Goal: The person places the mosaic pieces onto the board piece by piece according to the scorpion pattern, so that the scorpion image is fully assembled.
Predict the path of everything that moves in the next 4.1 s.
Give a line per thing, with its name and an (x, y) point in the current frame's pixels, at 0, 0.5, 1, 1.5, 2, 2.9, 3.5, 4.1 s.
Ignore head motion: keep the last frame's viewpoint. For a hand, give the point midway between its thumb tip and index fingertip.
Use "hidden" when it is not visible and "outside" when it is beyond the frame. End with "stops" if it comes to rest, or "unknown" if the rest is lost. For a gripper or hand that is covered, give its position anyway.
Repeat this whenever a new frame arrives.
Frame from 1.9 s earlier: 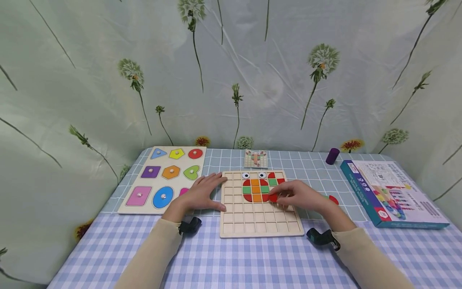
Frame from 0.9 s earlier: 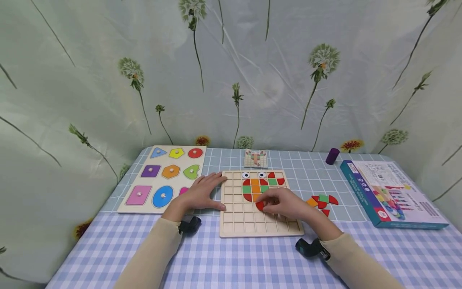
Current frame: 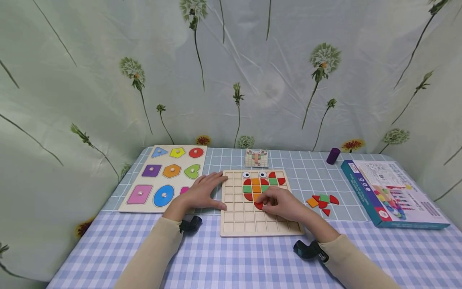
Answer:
right hand: (258, 207) (259, 210) (264, 208) (282, 195) (299, 190) (312, 197) (318, 200) (317, 203)

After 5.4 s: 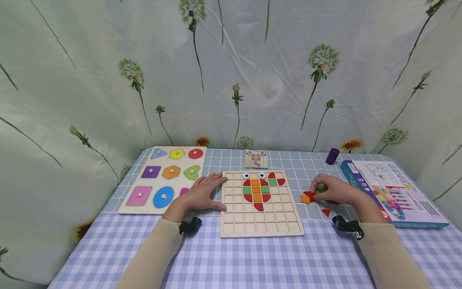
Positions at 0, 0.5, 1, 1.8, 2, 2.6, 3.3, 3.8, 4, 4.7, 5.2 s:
red quarter-circle mosaic piece: (313, 197) (313, 201) (310, 198) (296, 185) (285, 180) (254, 171) (239, 174) stops
right hand: (311, 197) (310, 202) (310, 200) (291, 184) (281, 180) (250, 170) (235, 171) (234, 172) (233, 174) (234, 175) (237, 174)

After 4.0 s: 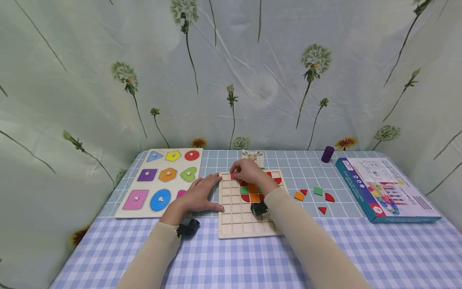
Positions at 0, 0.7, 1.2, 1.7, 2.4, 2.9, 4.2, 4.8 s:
red quarter-circle mosaic piece: (330, 197) (330, 197) (330, 197) (330, 197) (330, 197) (330, 197) (324, 186) (306, 178)
right hand: (230, 175) (231, 176) (234, 175) (254, 176) (302, 179) (322, 194) (319, 189) (301, 179)

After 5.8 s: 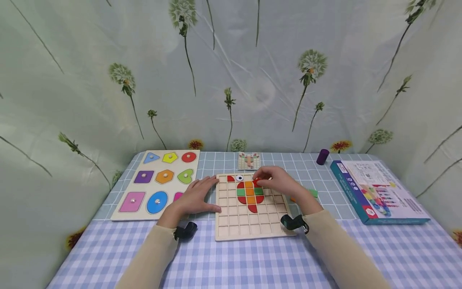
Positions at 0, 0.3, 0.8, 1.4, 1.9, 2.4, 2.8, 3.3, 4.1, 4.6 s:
red quarter-circle mosaic piece: (256, 181) (242, 181) (227, 180) (224, 184) stops
right hand: (253, 182) (240, 181) (224, 179) (219, 182) (218, 185) (224, 180) (242, 178) (269, 173) (283, 174) (284, 174)

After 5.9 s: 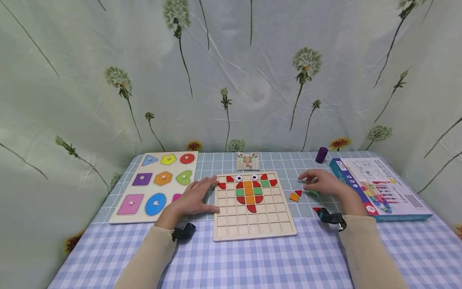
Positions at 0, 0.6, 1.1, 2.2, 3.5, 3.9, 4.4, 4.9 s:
green square mosaic piece: (313, 193) (312, 191) (305, 191) (299, 193) stops
right hand: (299, 185) (305, 193) (299, 195) (289, 199) (252, 207) (252, 209) (248, 216) (249, 218)

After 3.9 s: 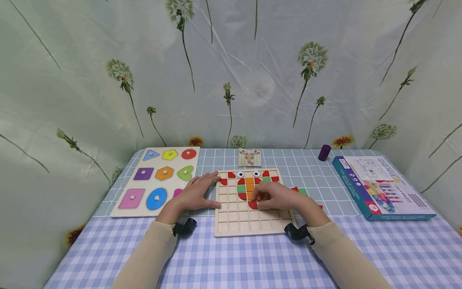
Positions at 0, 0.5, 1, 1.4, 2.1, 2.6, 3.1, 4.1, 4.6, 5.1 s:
red quarter-circle mosaic piece: (253, 205) (254, 213) stops
orange square mosaic piece: hidden hidden hidden hidden (292, 193) (288, 187) (267, 193) (254, 201) stops
right hand: (253, 205) (249, 212) (250, 215) (253, 209) (289, 196) (284, 189) (264, 196) (251, 204) (250, 206) (277, 187)

